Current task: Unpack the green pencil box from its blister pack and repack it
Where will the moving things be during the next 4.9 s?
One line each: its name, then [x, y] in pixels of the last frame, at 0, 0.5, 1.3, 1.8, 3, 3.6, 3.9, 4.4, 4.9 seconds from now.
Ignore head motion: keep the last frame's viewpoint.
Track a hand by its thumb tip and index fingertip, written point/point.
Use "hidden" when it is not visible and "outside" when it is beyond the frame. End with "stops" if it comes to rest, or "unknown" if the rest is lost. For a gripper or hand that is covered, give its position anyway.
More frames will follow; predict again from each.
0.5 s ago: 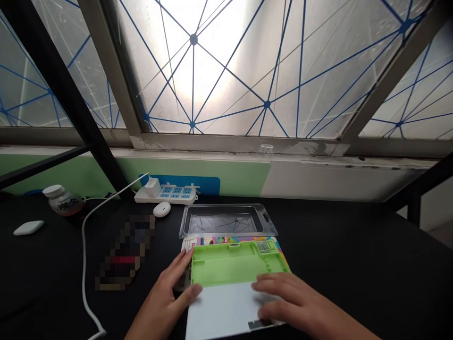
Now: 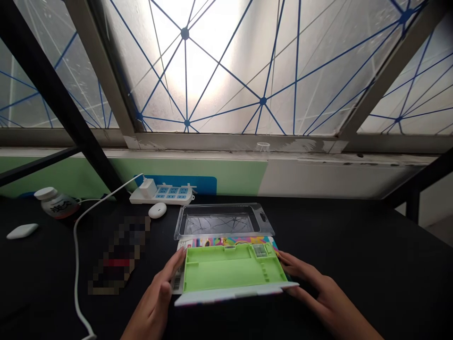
green pencil box with cartoon lid: [234, 270] [235, 261] [220, 222] [216, 221] [211, 237] [211, 238] [211, 238] [224, 244] [209, 243]
colorful printed backing card: [226, 241] [226, 241] [227, 266] [243, 274] [291, 258] [308, 252] [306, 254] [293, 257] [276, 253]
clear plastic blister tray: [224, 221] [224, 221] [225, 221] [218, 223] [209, 239] [209, 241] [209, 241] [223, 248] [206, 248]
left hand: [167, 279]/[181, 251] [192, 279]/[186, 243] [212, 228]/[207, 211] [213, 226]/[206, 208] [208, 234]/[207, 217] [208, 234]/[207, 217] [208, 234]/[207, 218] [213, 227]/[219, 224] [171, 208]/[188, 202]
right hand: [289, 285]/[278, 251] [285, 277]/[280, 247] [246, 261]/[238, 247] [243, 280]/[237, 252] [269, 231]/[269, 233] [277, 228]/[279, 229] [276, 228]/[279, 231] [266, 230]/[269, 234] [250, 246]/[249, 223]

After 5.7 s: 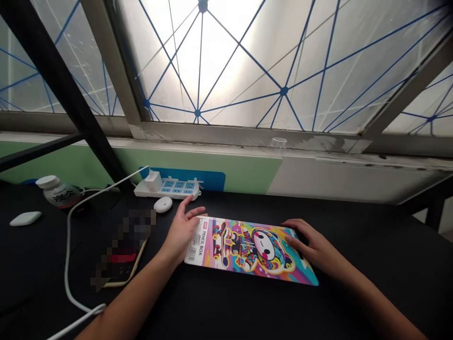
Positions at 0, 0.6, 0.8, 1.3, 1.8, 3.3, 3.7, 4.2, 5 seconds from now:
colorful printed backing card: [248, 248] [247, 249] [247, 248] [248, 248] [246, 242] [248, 215] [246, 225] [239, 229] [268, 230]
clear plastic blister tray: hidden hidden hidden hidden hidden [250, 236] [247, 241] [226, 232] [193, 220]
left hand: [200, 218]/[192, 196] [200, 212]/[194, 199] [199, 210]/[197, 205] [202, 214]/[199, 206] [199, 204]/[201, 205] [224, 240]/[222, 204] [215, 243]/[215, 232] [227, 248]/[220, 211] [232, 243]/[224, 209]
right hand: [286, 231]/[281, 223] [279, 237]/[282, 233] [282, 233]/[285, 234] [289, 236]/[286, 237] [292, 236]/[294, 232] [287, 239]/[291, 217] [287, 246]/[279, 229] [252, 268]/[243, 232] [229, 266]/[221, 223]

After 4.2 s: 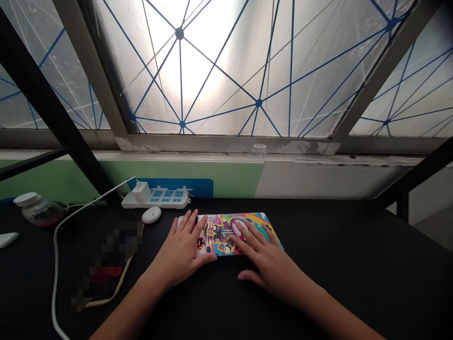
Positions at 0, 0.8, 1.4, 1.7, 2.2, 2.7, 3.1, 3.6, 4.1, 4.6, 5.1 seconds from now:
green pencil box with cartoon lid: hidden hidden [216, 231] [209, 229] [216, 228] [215, 227] [215, 227] [214, 225] [215, 225] [210, 225] [223, 278]
colorful printed backing card: [226, 234] [252, 232] [290, 235] [304, 236] [233, 279] [227, 268] [227, 268] [229, 266] [219, 245] stops
clear plastic blister tray: [212, 238] [179, 228] [214, 233] [211, 230] [218, 229] [218, 228] [217, 227] [217, 227] [215, 226] stops
left hand: [214, 254]/[208, 217] [219, 248]/[211, 216] [205, 236]/[199, 215] [197, 231]/[194, 213] [205, 231]/[200, 213] unknown
right hand: [239, 272]/[229, 237] [216, 272]/[208, 229] [278, 240]/[256, 229] [291, 238]/[272, 223] [194, 322]/[183, 284] [178, 303]/[180, 267] [181, 302]/[183, 262] [197, 266]/[196, 268] [232, 233]/[230, 215] [240, 227]/[235, 225] [274, 294]/[263, 284]

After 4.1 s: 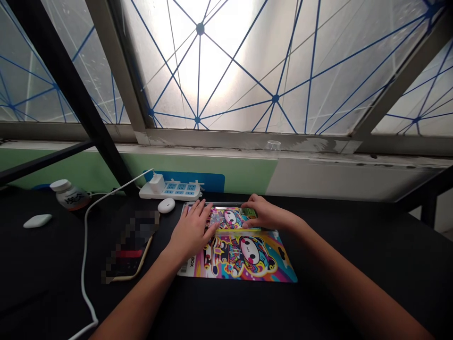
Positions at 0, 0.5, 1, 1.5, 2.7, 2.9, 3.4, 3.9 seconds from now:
green pencil box with cartoon lid: [226, 218] [224, 217] [236, 267] [249, 279] [243, 263] stops
left hand: [217, 222]/[212, 204] [203, 222]/[202, 206] [205, 284]/[207, 257] [204, 290]/[199, 239] [207, 278]/[200, 241] [204, 277]/[194, 236] [195, 270]/[197, 240] [198, 278]/[194, 245]
right hand: [243, 227]/[241, 209] [252, 221]/[248, 218] [286, 285]/[275, 274] [285, 266]/[276, 253] [264, 253]/[262, 246] [239, 251]/[241, 245] [243, 251]/[246, 245] [300, 324]/[284, 249]

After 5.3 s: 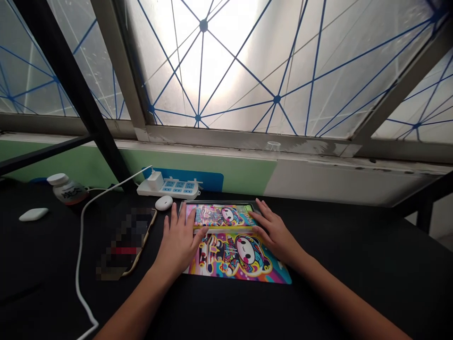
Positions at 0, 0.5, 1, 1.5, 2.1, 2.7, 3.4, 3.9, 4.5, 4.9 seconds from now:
green pencil box with cartoon lid: [222, 216] [227, 216] [217, 215] [213, 218] [217, 233] [221, 236] [203, 235] [234, 246] [240, 233] [245, 225]
colorful printed backing card: [234, 256] [238, 255] [256, 270] [259, 289] [297, 247] [315, 251] [301, 262] [305, 262] [250, 250] [251, 247]
clear plastic blister tray: [223, 214] [226, 217] [216, 216] [211, 220] [215, 236] [218, 238] [200, 238] [232, 248] [240, 234] [246, 226]
left hand: [203, 227]/[194, 211] [232, 220]/[222, 200] [219, 215]/[213, 200] [215, 219]/[210, 204] [228, 236]/[223, 222] [233, 242]/[229, 219] [249, 250]/[245, 224] [213, 204]/[218, 200] [196, 201]/[211, 199] [221, 223]/[221, 220]
right hand: [253, 226]/[248, 213] [220, 304]/[213, 251] [252, 249]/[251, 248] [253, 248]/[264, 252] [280, 222]/[283, 226] [276, 227]/[281, 227] [262, 229]/[266, 233] [283, 243]/[279, 231] [223, 234]/[228, 226] [265, 231]/[263, 223]

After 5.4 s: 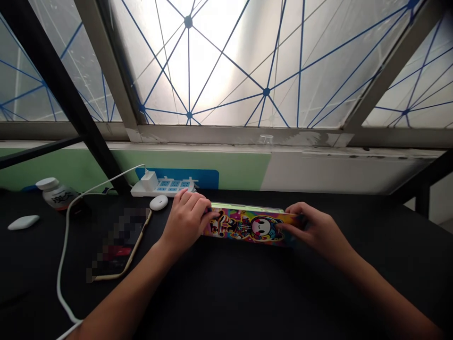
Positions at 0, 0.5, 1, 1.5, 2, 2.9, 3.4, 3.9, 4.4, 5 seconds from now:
green pencil box with cartoon lid: [244, 208] [237, 225] [240, 228] [245, 223] [245, 220] hidden hidden [232, 228] [226, 224] [215, 214]
colorful printed backing card: [246, 227] [242, 240] [244, 248] [245, 239] [247, 207] [236, 227] [265, 231] [304, 238] [298, 235] [326, 261]
clear plastic blister tray: [246, 207] [239, 225] [242, 230] [245, 224] [247, 223] hidden hidden [230, 230] [223, 225] [214, 215]
left hand: [215, 210]/[210, 210] [230, 232]/[222, 225] [224, 239]/[223, 209] [232, 242]/[235, 208] [224, 225]/[215, 207] [235, 250]/[225, 209] [237, 251]/[229, 206] [233, 239]/[225, 211] [219, 227]/[219, 211] [208, 214]/[206, 207]
right hand: [280, 223]/[290, 220] [282, 244]/[285, 246] [273, 244]/[281, 246] [273, 223]/[277, 200] [276, 231]/[286, 209] [249, 260]/[240, 224] [257, 250]/[249, 219] [269, 242]/[262, 232] [263, 240]/[243, 223] [281, 248]/[251, 233]

